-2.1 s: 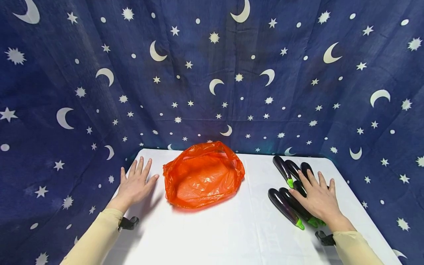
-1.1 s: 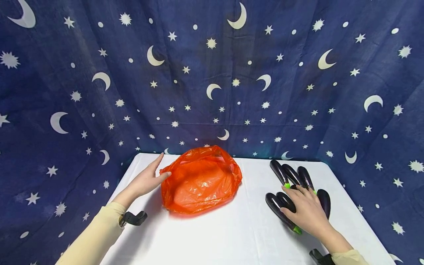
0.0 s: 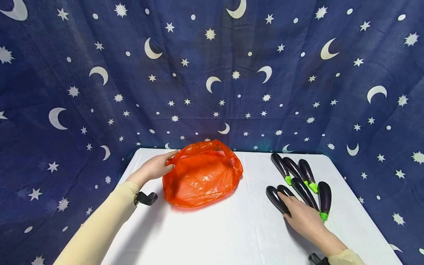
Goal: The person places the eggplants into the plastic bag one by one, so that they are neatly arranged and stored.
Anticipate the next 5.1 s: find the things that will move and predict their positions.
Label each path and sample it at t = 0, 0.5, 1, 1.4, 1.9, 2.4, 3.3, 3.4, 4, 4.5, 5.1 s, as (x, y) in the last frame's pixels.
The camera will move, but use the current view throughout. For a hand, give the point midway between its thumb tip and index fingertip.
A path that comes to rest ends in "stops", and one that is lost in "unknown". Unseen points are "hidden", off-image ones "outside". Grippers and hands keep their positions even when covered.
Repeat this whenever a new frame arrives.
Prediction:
dark purple eggplant with green stem: (280, 204) (273, 206) (271, 207) (271, 207) (271, 205) (251, 188) (187, 179) (185, 179) (179, 184) (177, 188) (176, 187)
right hand: (284, 205) (277, 207) (276, 209) (275, 210) (274, 205) (254, 186) (188, 177) (185, 177) (177, 181) (175, 185) (178, 182)

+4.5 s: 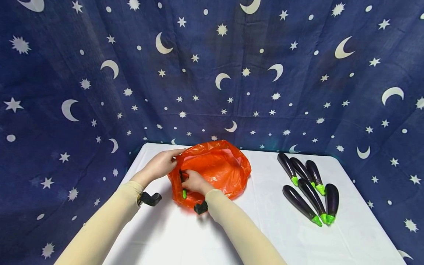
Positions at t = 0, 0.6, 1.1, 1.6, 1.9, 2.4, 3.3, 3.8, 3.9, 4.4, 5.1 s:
right hand: (181, 181) (184, 178) (214, 180) (280, 180) (300, 189) (303, 198) (302, 202) stops

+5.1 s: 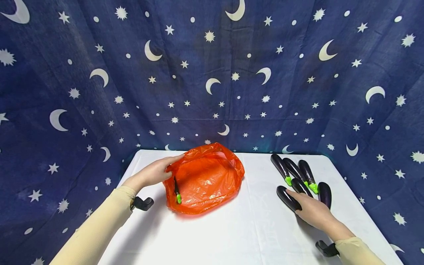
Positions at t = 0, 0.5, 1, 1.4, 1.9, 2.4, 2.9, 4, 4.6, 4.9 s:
dark purple eggplant with green stem: (291, 202) (291, 203) (291, 202) (290, 202) (290, 202) (279, 186) (251, 177) (188, 179) (182, 180) (181, 182)
right hand: (294, 203) (294, 203) (294, 203) (294, 203) (294, 202) (282, 182) (255, 173) (189, 175) (182, 175) (180, 177)

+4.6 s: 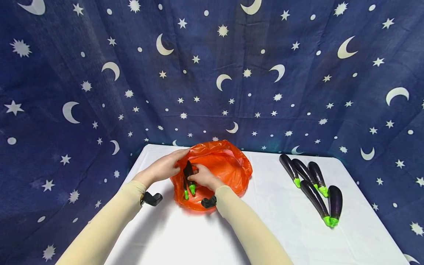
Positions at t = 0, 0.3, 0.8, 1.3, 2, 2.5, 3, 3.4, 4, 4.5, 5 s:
right hand: (189, 172) (188, 173) (187, 174) (186, 174) (187, 175) (202, 179) (248, 182) (298, 174) (340, 187) (350, 197) (348, 200)

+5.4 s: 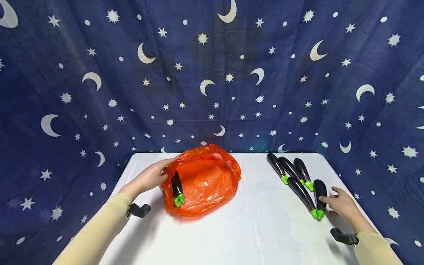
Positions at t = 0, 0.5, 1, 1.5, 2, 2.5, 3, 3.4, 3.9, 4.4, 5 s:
dark purple eggplant with green stem: (321, 199) (321, 199) (321, 199) (321, 199) (321, 198) (321, 198) (324, 195) (325, 184) (288, 174) (238, 180) (199, 181)
right hand: (331, 194) (329, 194) (329, 194) (327, 194) (327, 195) (327, 194) (332, 190) (333, 179) (291, 167) (240, 173) (199, 175)

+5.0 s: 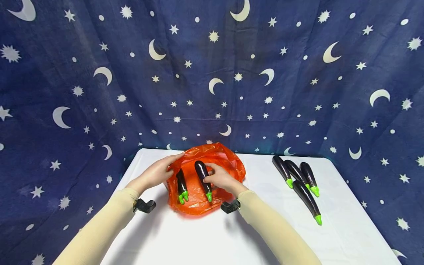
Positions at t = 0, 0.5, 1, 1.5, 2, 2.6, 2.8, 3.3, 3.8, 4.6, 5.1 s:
dark purple eggplant with green stem: (204, 180) (194, 177) (190, 177) stops
right hand: (204, 173) (195, 172) (190, 171) (188, 173) (188, 173) (188, 171) (190, 171) (192, 170) (197, 173) (236, 174) (275, 176)

